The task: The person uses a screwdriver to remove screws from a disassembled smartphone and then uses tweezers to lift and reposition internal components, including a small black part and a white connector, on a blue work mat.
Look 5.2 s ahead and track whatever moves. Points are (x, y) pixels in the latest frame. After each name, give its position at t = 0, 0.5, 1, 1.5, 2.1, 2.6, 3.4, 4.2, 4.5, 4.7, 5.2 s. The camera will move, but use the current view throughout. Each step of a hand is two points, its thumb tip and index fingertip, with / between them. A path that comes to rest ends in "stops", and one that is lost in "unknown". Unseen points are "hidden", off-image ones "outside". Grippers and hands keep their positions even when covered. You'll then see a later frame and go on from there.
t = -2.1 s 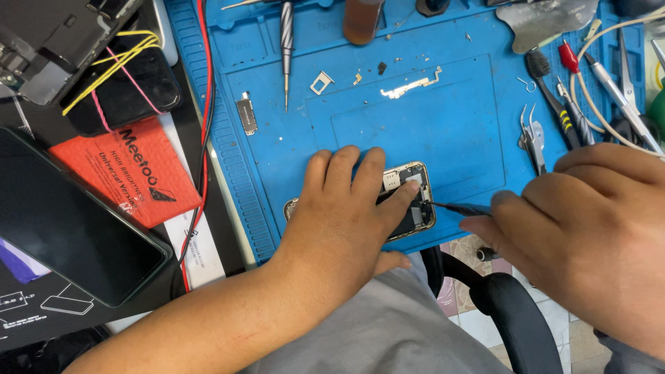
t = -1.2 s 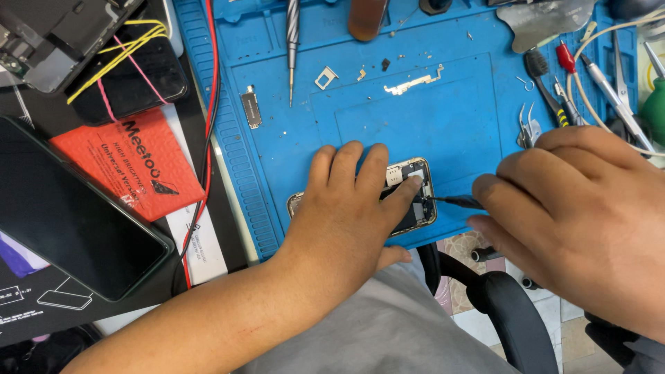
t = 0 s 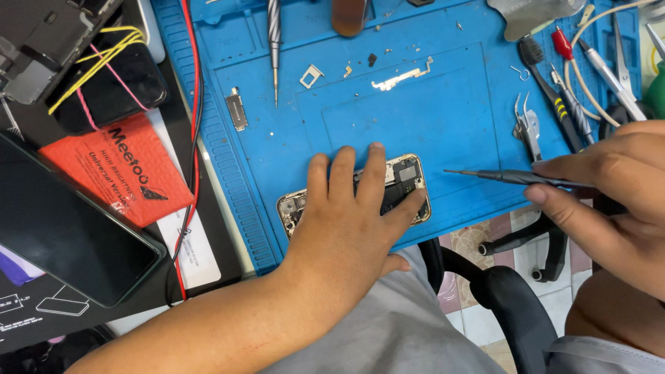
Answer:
silver precision screwdriver with blue cap: (522, 178) (491, 122) (452, 114) (449, 182) (444, 208) (449, 232) (496, 172) (468, 167) (458, 166) (457, 166) (453, 165)
left hand: (405, 267)/(423, 188) (369, 266)/(389, 239) (315, 206)/(267, 158) (353, 224)/(249, 137) (356, 246)/(243, 151) (382, 279)/(294, 192) (407, 259)/(408, 168) (405, 262)/(406, 169) (412, 263)/(408, 166) (411, 264)/(408, 167) (411, 263)/(409, 173)
right hand: (530, 201)/(544, 167) (500, 133)/(520, 112) (456, 129)/(472, 103) (465, 190)/(473, 162) (470, 216)/(475, 187) (474, 229)/(457, 217) (507, 190)/(510, 163) (483, 181)/(484, 163) (463, 188)/(479, 165) (467, 190)/(479, 165) (473, 187)/(481, 157)

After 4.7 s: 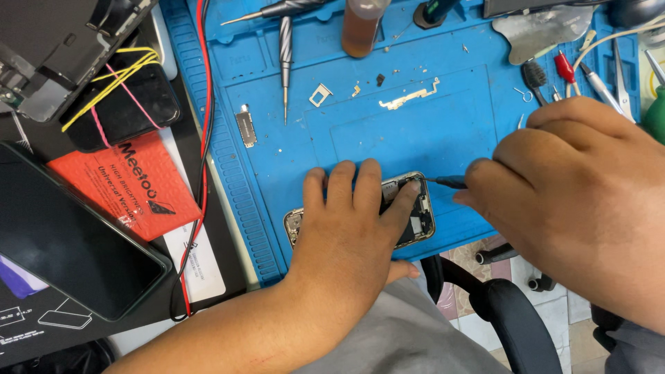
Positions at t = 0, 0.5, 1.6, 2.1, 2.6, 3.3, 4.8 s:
silver precision screwdriver with blue cap: (458, 183) (454, 182) (457, 184) (441, 183) (449, 182) (485, 180) (520, 204)
left hand: (414, 279)/(410, 182) (413, 278)/(411, 188) (416, 276)/(412, 189) (414, 275)/(410, 188) (414, 275)/(411, 188) (413, 275)/(409, 189) (406, 275)/(398, 194)
right hand: (469, 207)/(480, 182) (474, 204)/(482, 175) (460, 208)/(487, 185) (496, 221)/(469, 183) (496, 203)/(481, 177) (500, 205)/(505, 170) (526, 224)/(553, 197)

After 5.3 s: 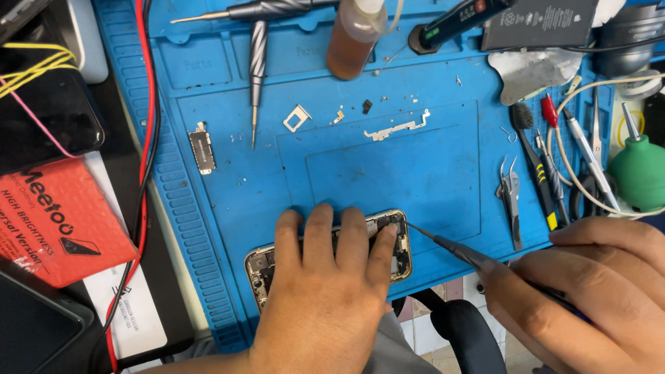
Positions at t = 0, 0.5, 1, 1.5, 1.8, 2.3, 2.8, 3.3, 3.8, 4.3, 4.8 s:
silver precision screwdriver with blue cap: (480, 261) (470, 257) (452, 257) (418, 236) (410, 233) (436, 240) (450, 232) (426, 230) (463, 231) (439, 234) (440, 238)
left hand: (380, 302)/(381, 228) (372, 286)/(380, 230) (371, 278)/(379, 229) (385, 297)/(384, 221) (384, 295)/(383, 222) (392, 313)/(384, 223) stops
right hand: (489, 296)/(488, 287) (480, 300)/(480, 284) (492, 325)/(462, 277) (453, 290)/(435, 254) (451, 289)/(435, 257) (439, 269)/(462, 244) (460, 265)/(485, 240) (456, 270)/(465, 243) (498, 269)/(465, 246) (487, 274)/(466, 249) (470, 272)/(472, 246)

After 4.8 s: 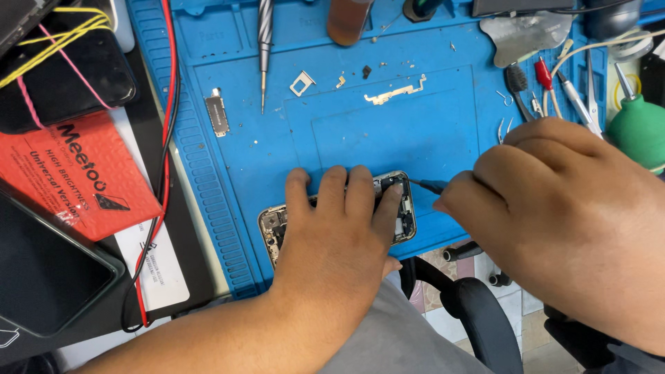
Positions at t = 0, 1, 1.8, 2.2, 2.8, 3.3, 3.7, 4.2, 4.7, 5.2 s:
silver precision screwdriver with blue cap: (437, 187) (443, 181) (439, 184) (436, 186) (492, 197) (518, 205) (510, 202) (502, 200) (498, 197) (468, 183)
opened smartphone with exposed battery: (338, 221) (346, 225) (353, 225) (356, 227) (358, 232) (370, 229) (375, 224) (383, 218) (379, 216) (381, 212)
left hand: (396, 271)/(389, 183) (402, 272)/(396, 185) (402, 275)/(400, 187) (404, 273)/(401, 187) (415, 276)/(401, 200) (405, 184)/(383, 182) (401, 185)/(381, 181) (409, 178)/(390, 179) stops
right hand: (468, 217)/(467, 190) (456, 208)/(489, 191) (478, 207)/(481, 188) (490, 211)/(491, 196) (517, 229)/(526, 201) (524, 223)/(547, 200) (520, 215)/(540, 193) (512, 210)/(528, 190) (508, 207)/(524, 187) (468, 202)/(486, 183)

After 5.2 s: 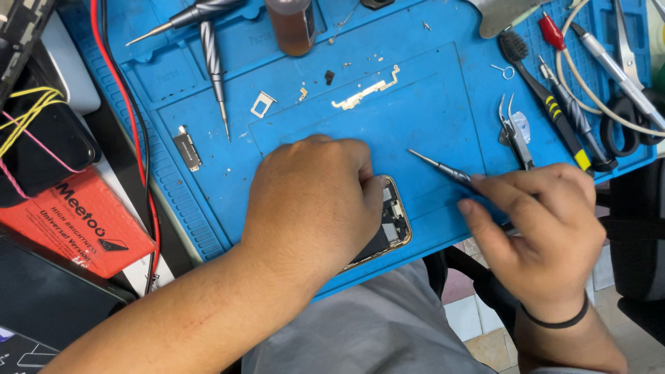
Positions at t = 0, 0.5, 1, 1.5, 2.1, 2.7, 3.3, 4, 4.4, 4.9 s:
silver precision screwdriver with blue cap: (463, 179) (463, 180) (463, 180) (463, 180) (463, 180) (463, 180) (463, 180) (455, 165) (480, 135) (471, 115)
opened smartphone with exposed battery: (337, 231) (333, 229) (330, 228) (329, 232) (315, 239) (314, 233) (302, 229) (309, 232) (308, 238) (278, 253)
left hand: (377, 184)/(358, 192) (379, 185)/(357, 194) (368, 181)/(352, 194) (371, 186)/(355, 195) (291, 295)/(284, 282) (297, 295)/(250, 273) (295, 298)/(238, 274) (290, 289)/(231, 268) (292, 289)/(236, 267) (304, 291)/(210, 252)
right hand: (461, 202)/(476, 181) (391, 218)/(391, 196) (386, 212)/(391, 189) (386, 221)/(392, 196) (465, 204)/(478, 199) (395, 253)/(407, 219) (393, 204)/(400, 204) (456, 176)/(467, 160) (468, 152)/(492, 137) (333, 103)/(328, 90)

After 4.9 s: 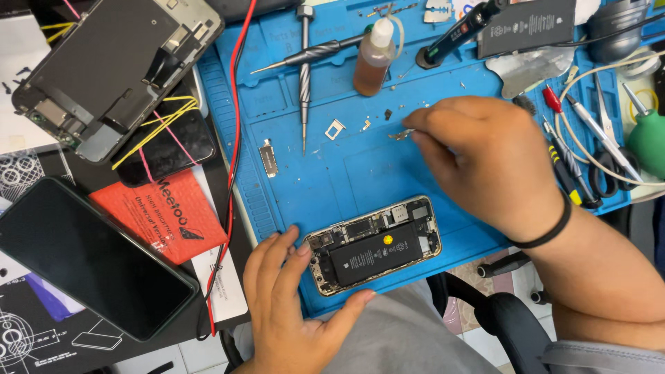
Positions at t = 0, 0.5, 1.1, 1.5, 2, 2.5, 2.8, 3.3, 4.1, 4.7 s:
opened smartphone with exposed battery: (372, 245) (361, 245) (356, 247) (360, 249) (390, 259) (387, 249) (383, 249) (380, 244) stops
small black rectangular vibration motor: (268, 159) (268, 159) (268, 159) (268, 159) (277, 165) (289, 172) (358, 180) (442, 238) (433, 235) (432, 242)
left hand: (366, 292)/(302, 247) (364, 286)/(297, 234) (362, 286)/(300, 227) (365, 287)/(299, 227) (378, 289)/(310, 235) stops
right hand: (415, 134)/(415, 124) (420, 146)/(425, 135) (346, 136)/(332, 132) (297, 163)/(286, 143) (285, 158)/(262, 142) (294, 169)/(278, 153) (379, 162)/(356, 163) (465, 244)/(446, 235) (454, 240)/(437, 230) (444, 243)/(431, 233)

